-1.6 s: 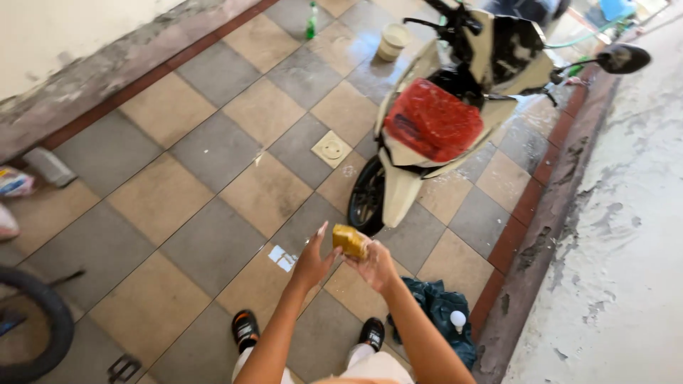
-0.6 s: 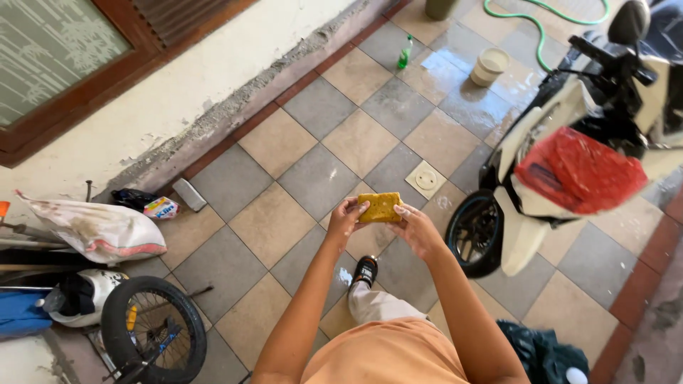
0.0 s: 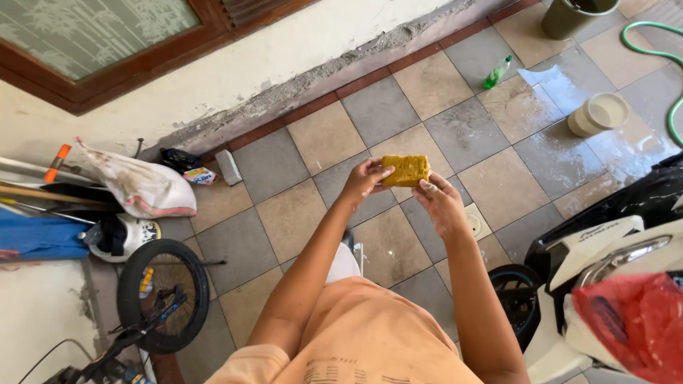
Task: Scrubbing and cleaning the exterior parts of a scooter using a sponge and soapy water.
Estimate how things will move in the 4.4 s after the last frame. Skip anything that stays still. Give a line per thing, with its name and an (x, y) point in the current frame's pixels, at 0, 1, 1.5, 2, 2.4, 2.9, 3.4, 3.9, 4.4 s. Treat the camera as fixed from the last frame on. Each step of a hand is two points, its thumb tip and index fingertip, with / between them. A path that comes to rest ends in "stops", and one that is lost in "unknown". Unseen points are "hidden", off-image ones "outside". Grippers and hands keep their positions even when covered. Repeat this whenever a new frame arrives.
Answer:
yellow sponge: (404, 171) (518, 60) (604, 36) (661, 49) (662, 76) (624, 110) (591, 120) (587, 109) (580, 116)
left hand: (391, 168)/(386, 164) (506, 51)/(509, 50) (577, 33)/(574, 35) (605, 16)/(607, 10) (622, 21)/(626, 14) (591, 73)/(599, 62) (566, 96)/(574, 85) (556, 109)/(568, 99) (551, 116)/(569, 107)
right hand: (425, 183)/(422, 174) (529, 64)/(528, 68) (617, 41)/(609, 46) (671, 52)/(662, 61) (673, 79)/(663, 85) (629, 112)/(624, 115) (594, 121)/(593, 129) (582, 113)/(592, 113) (578, 122)/(581, 118)

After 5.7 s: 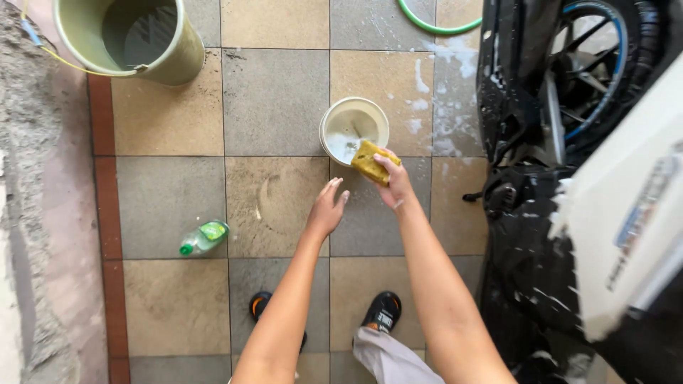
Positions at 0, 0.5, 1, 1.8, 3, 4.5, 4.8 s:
yellow sponge: (374, 162) (397, 263) outside outside outside outside outside
left hand: (348, 197)/(340, 179) (382, 257)/(368, 242) outside outside outside outside outside
right hand: (378, 158)/(377, 148) (405, 254)/(395, 228) outside outside outside outside outside

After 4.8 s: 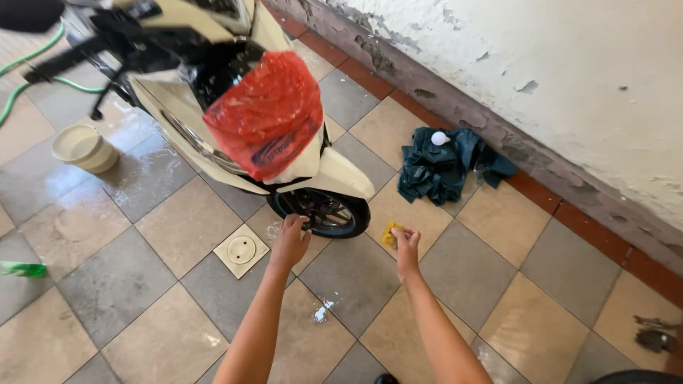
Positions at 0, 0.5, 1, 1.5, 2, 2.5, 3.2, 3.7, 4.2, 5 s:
yellow sponge: (394, 235) (367, 190) (339, 175) (334, 182) (331, 178) (388, 162) (289, 200) (277, 188) (279, 194) (305, 196)
left hand: (311, 231)/(308, 219) (321, 206)/(316, 182) (318, 199)/(321, 177) (317, 199)/(320, 181) (318, 202)/(319, 183) (317, 203)/(316, 181) (279, 224)/(267, 206) (273, 235)/(262, 216) (273, 237)/(262, 217) (291, 231)/(282, 211)
right hand: (396, 229)/(404, 229) (353, 189)/(374, 184) (334, 179)/(353, 166) (329, 183)/(344, 171) (332, 184)/(335, 170) (387, 165)/(396, 158) (294, 207)/(285, 198) (280, 194)/(271, 185) (285, 201)/(275, 192) (308, 201)/(311, 187)

